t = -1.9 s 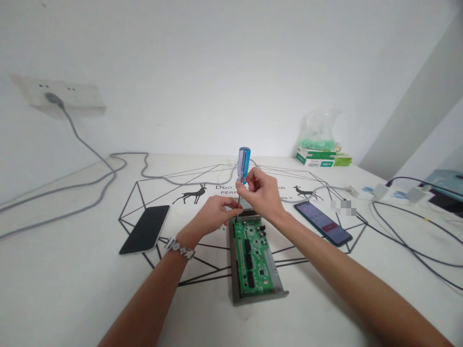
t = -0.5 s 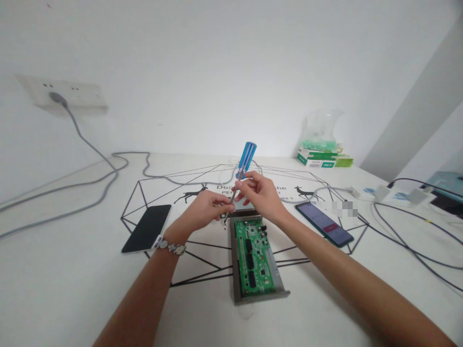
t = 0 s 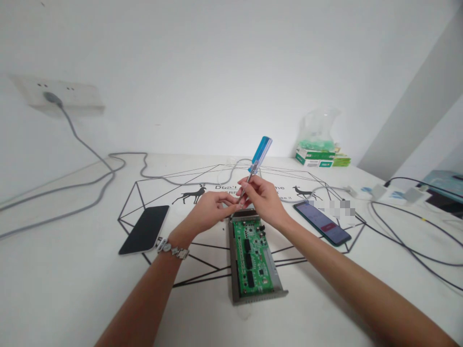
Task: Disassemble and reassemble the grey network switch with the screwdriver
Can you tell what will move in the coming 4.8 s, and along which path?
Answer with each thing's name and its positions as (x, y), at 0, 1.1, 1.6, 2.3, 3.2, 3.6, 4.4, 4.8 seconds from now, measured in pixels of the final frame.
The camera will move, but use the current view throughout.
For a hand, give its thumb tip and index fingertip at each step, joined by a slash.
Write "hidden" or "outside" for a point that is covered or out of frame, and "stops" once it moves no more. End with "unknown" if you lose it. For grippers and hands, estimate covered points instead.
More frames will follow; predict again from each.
blue-handled screwdriver: (252, 171) (291, 193) (293, 192) (291, 193) (285, 176) (265, 178) stops
left hand: (243, 208)/(240, 209) (247, 230)/(242, 231) (247, 227)/(242, 230) (241, 227)/(241, 227) (255, 218)/(251, 220) (258, 213)/(257, 215) stops
right hand: (243, 183)/(240, 186) (279, 194)/(276, 199) (280, 195)/(276, 200) (278, 196)/(273, 202) (272, 194)/(265, 191) (260, 196)/(255, 194) (261, 197)/(257, 191) (263, 192)/(257, 191)

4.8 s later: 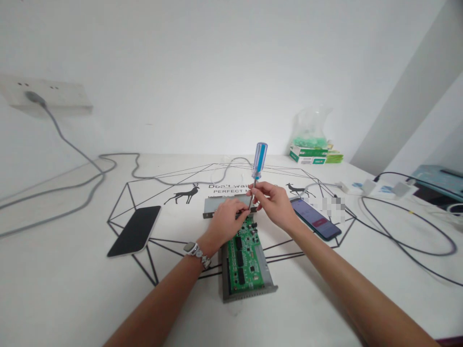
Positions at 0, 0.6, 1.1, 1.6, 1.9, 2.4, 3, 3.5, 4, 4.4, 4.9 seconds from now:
left hand: (249, 211)/(249, 215) (255, 207)/(251, 213) (253, 209)/(257, 213) (258, 208)/(254, 210) (254, 208)/(258, 211) (257, 207)/(253, 209) (256, 207)/(254, 205) (253, 207)/(254, 208) (256, 208)/(254, 207) (253, 207)/(256, 210) (253, 207)/(258, 210)
right hand: (253, 190)/(248, 189) (248, 193)/(250, 195) (252, 190)/(246, 190) (248, 191)/(257, 198) (251, 189)/(245, 188) (249, 190)/(256, 194) (251, 191)/(255, 194) (252, 189)/(248, 187) (250, 190)/(255, 192) (250, 190)/(252, 194) (251, 186)/(253, 185)

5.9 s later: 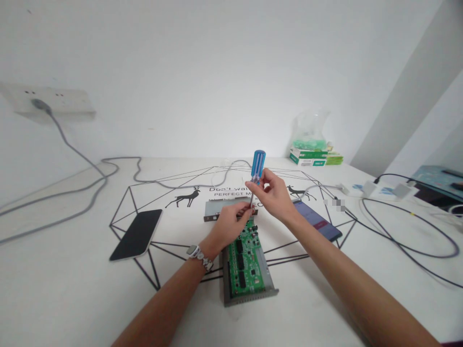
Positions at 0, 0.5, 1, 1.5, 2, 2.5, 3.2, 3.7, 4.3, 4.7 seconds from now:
blue-handled screwdriver: (255, 181) (259, 181) (281, 225) (271, 249) (262, 258) stops
grey network switch base with green circuit board: (246, 261) (246, 261) (247, 258) (242, 257) (242, 257) (237, 237) (227, 216) (233, 217) (241, 218) (246, 206)
grey metal switch cover: (226, 207) (226, 207) (226, 207) (226, 207) (230, 208) (248, 179) (249, 212) (246, 214) (244, 216) (246, 205)
left hand: (253, 210)/(257, 212) (234, 204)/(220, 221) (232, 243)/(220, 249) (232, 241)/(224, 252) (228, 240)/(225, 248) (228, 220)/(222, 226) (222, 197)/(217, 202) unknown
right hand: (248, 183)/(260, 188) (252, 186)/(260, 184) (263, 208)/(274, 213) (260, 234)/(271, 236) (246, 213)/(244, 208) (257, 192)/(259, 183) (263, 209)/(255, 216) (261, 213)/(258, 220) (254, 219)/(255, 218) (258, 217)/(260, 202)

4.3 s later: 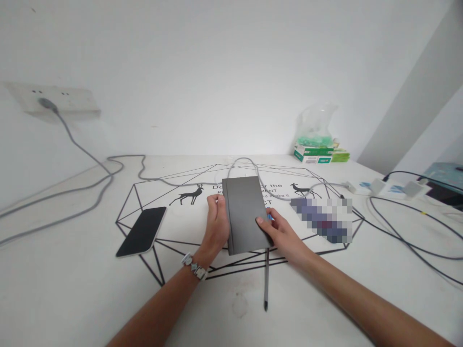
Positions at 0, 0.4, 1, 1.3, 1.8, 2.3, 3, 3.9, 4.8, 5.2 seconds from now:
blue-handled screwdriver: (267, 258) (267, 258) (267, 258) (267, 258) (267, 258) (267, 258) (264, 249) (263, 228) (298, 215) (300, 216)
grey network switch base with green circuit board: (245, 216) (250, 204) (253, 202) (250, 199) (240, 209) (232, 223) (228, 218) stops
grey metal switch cover: (247, 214) (250, 204) (252, 201) (250, 199) (240, 210) (232, 228) (228, 223) stops
left hand: (219, 196)/(223, 202) (223, 206)/(221, 210) (223, 229)/(221, 231) (223, 229)/(222, 231) (210, 192)/(208, 192) (238, 214)/(241, 214) (245, 218)/(239, 223) (246, 218)/(241, 223) (242, 212)/(235, 229) (243, 212)/(236, 230)
right hand: (258, 217)/(258, 216) (262, 215)/(263, 200) (264, 212)/(268, 194) (263, 213)/(269, 193) (263, 224)/(251, 204) (252, 232)/(235, 220) (261, 249)/(272, 257) (266, 238)/(272, 243) (264, 217)/(264, 219) (264, 217)/(264, 217)

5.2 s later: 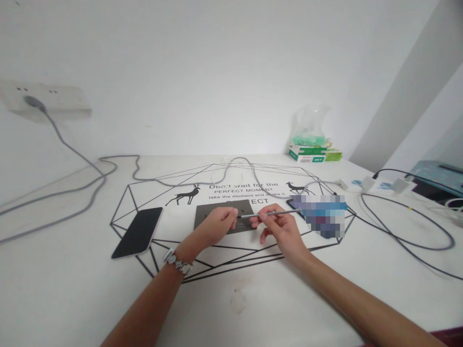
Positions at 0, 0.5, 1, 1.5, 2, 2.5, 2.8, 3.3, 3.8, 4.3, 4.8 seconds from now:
blue-handled screwdriver: (295, 211) (294, 209) (293, 195) (246, 173) (188, 200) (184, 227) (191, 220) (289, 180) (288, 185) stops
left hand: (240, 210)/(233, 228) (240, 210)/(236, 222) (243, 222)/(241, 225) (245, 223)/(242, 227) (243, 221)/(242, 229) (237, 217)/(239, 222) (239, 220)/(240, 228) (245, 225)/(246, 223) (245, 222)/(246, 220) (244, 223)/(242, 217) (241, 222)/(242, 223)
right hand: (261, 214)/(261, 215) (263, 212)/(263, 214) (259, 208)/(261, 211) (246, 192)/(242, 192) (240, 202)/(232, 195) (230, 214)/(221, 208) (237, 211)/(229, 210) (255, 204)/(260, 203) (253, 206)/(259, 206) stops

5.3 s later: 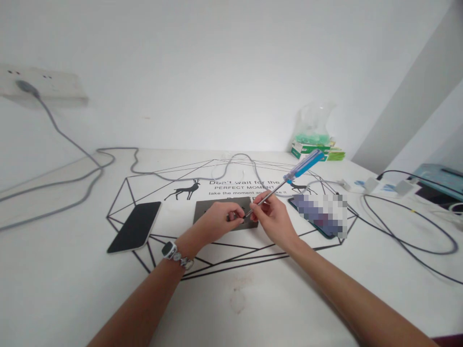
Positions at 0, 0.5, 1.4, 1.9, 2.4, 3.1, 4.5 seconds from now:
blue-handled screwdriver: (286, 180) (252, 170) (251, 171) (250, 172) (250, 173) (250, 173) (246, 173)
left hand: (242, 220)/(243, 221) (243, 222)/(243, 221) (244, 211)/(247, 210) (247, 210)/(250, 212) (250, 209)/(248, 207) (248, 208)/(254, 209) (248, 208)/(250, 212)
right hand: (250, 205)/(254, 204) (245, 192)/(243, 196) (244, 193)/(247, 198) (245, 190)/(241, 188) (245, 190)/(249, 195) (247, 188)/(242, 185) (245, 193)/(240, 186)

